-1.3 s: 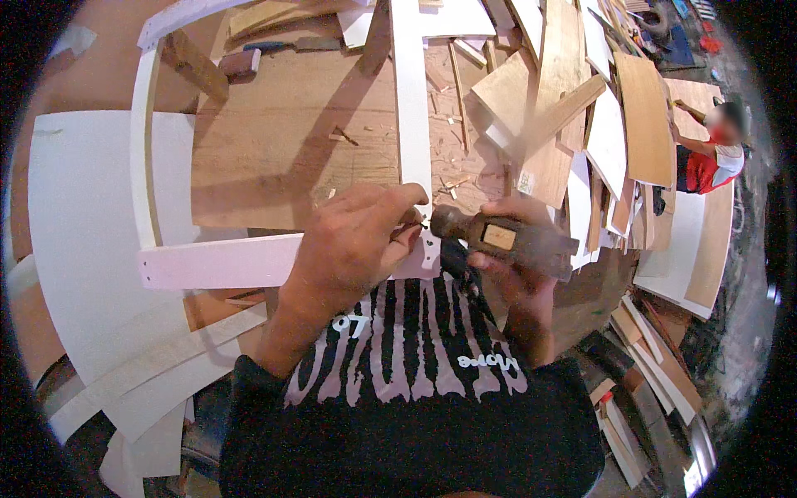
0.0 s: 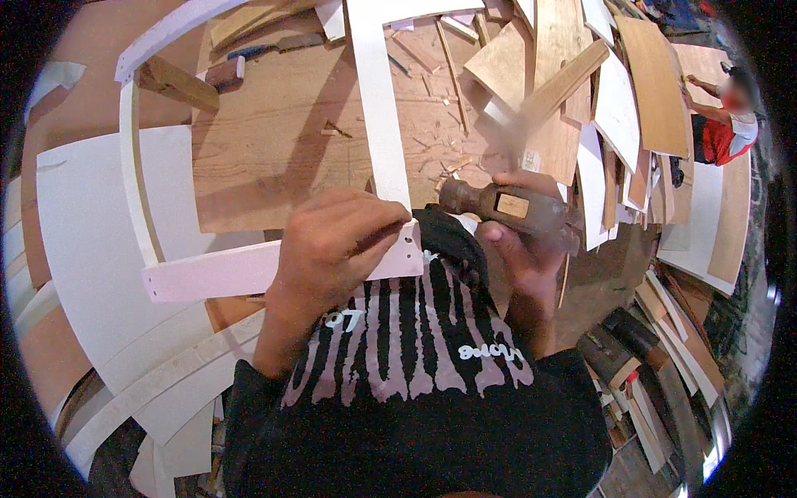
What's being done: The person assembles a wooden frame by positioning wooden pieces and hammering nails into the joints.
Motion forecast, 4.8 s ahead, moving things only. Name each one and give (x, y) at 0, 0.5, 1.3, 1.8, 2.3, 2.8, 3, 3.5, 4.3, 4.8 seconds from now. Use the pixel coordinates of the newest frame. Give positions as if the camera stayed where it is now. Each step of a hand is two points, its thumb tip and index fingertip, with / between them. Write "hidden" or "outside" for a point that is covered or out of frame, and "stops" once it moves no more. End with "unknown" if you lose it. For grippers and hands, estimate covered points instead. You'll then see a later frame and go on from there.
claw hammer: (512, 208) (472, 241) (464, 242) (493, 229) (502, 213) (537, 250) (489, 218) (535, 243) (489, 196) (559, 229)
left hand: (393, 229)/(396, 214) (394, 230)/(392, 195) (403, 230)/(394, 196) (406, 226)/(391, 195) (403, 221)/(393, 194) (388, 221)/(374, 176) stops
right hand: (470, 230)/(501, 183) (442, 267)/(457, 208) (437, 265)/(440, 209) (453, 254)/(453, 205) (465, 240)/(468, 188) (469, 271)/(487, 205) (456, 257)/(450, 208) (467, 256)/(489, 199) (469, 238)/(476, 186) (502, 263)/(539, 165)

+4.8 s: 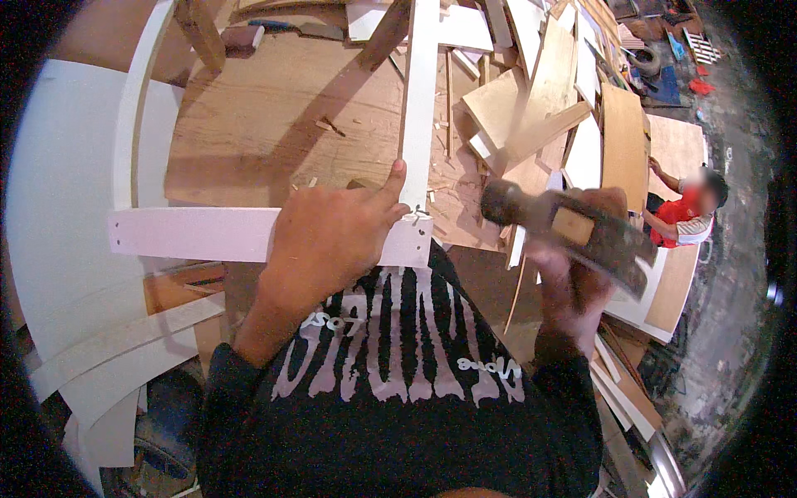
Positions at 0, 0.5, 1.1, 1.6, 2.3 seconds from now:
claw hammer: (568, 225) (470, 233) (605, 230) (479, 223) (488, 205)
right hand: (529, 244)/(552, 181) (454, 249)/(460, 211) (485, 256)/(531, 176) (452, 249)/(475, 217) (458, 235)/(471, 200)

